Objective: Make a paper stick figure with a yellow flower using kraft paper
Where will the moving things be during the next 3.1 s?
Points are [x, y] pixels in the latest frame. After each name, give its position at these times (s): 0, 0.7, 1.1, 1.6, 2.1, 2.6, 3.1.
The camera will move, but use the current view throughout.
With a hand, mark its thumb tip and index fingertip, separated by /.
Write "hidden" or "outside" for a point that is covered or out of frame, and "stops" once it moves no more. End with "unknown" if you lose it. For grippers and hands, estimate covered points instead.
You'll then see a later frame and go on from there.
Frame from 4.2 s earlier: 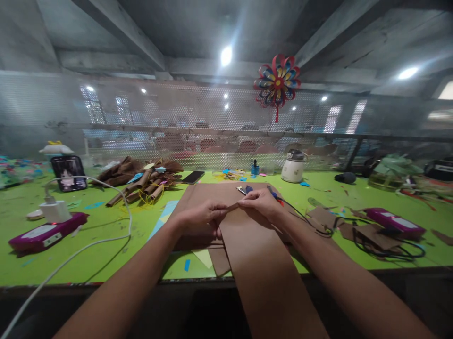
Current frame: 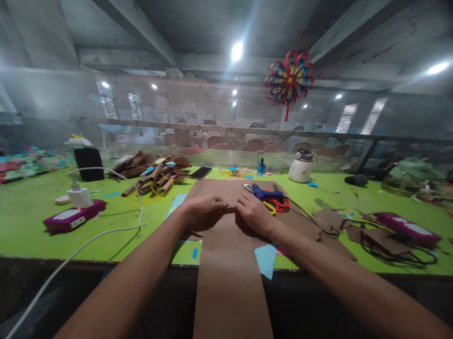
long brown kraft paper strip: [231, 270] [232, 267] [238, 267] [244, 266] [247, 264] [248, 266] [243, 266]
left hand: [228, 205]/[223, 213] [236, 207]/[233, 213] [235, 210]/[231, 220] [236, 207]/[232, 217] [239, 205]/[226, 216] [240, 210]/[237, 217] [238, 210]/[235, 217]
right hand: [237, 209]/[239, 213] [235, 207]/[245, 217] [238, 208]/[247, 216] [240, 206]/[244, 214] [242, 203]/[251, 213] [241, 209]/[249, 217] [239, 209]/[247, 218]

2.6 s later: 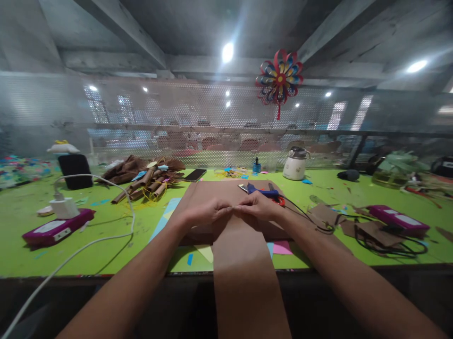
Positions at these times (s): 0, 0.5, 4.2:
right hand: [235, 210]/[245, 219] [234, 211]/[242, 219] [231, 212]/[234, 212]

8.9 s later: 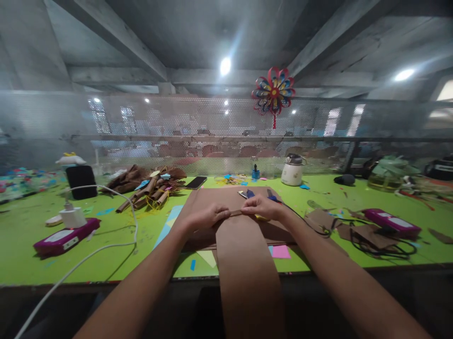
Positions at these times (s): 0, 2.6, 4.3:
long brown kraft paper strip: [248, 271] [240, 268] [273, 259]
left hand: [233, 213]/[228, 222] [230, 214]/[223, 222] [225, 206]/[226, 206]
right hand: [242, 212]/[247, 217] [236, 215]/[247, 218] [242, 205]/[236, 202]

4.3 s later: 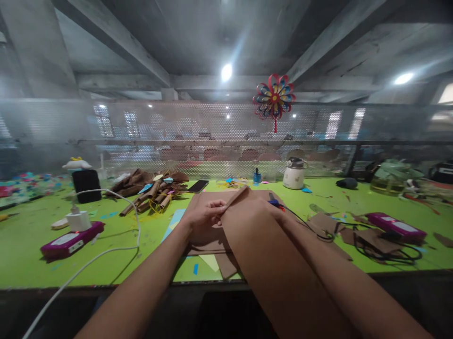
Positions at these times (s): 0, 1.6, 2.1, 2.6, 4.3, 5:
long brown kraft paper strip: [276, 264] [238, 285] [234, 292] [235, 292] [239, 269] [241, 269]
left hand: [227, 210]/[228, 210] [233, 224]/[234, 227] unknown
right hand: [245, 209]/[238, 206] [238, 222]/[233, 226] [236, 224]/[235, 228] [242, 225]/[242, 227] [240, 212]/[239, 217] [238, 214]/[243, 216]

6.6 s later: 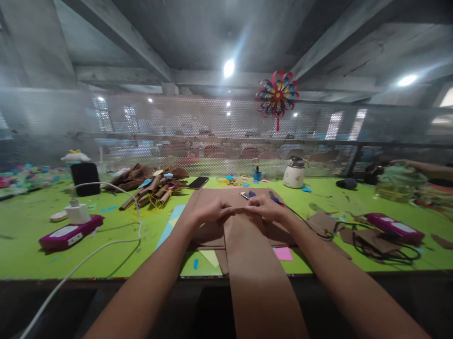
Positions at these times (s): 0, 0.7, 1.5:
long brown kraft paper strip: [258, 270] [230, 269] [224, 271]
left hand: [237, 211]/[225, 222] [229, 204]/[219, 212] [236, 213]/[234, 218]
right hand: [245, 210]/[250, 215] [248, 209]/[251, 213] [239, 216]/[240, 218]

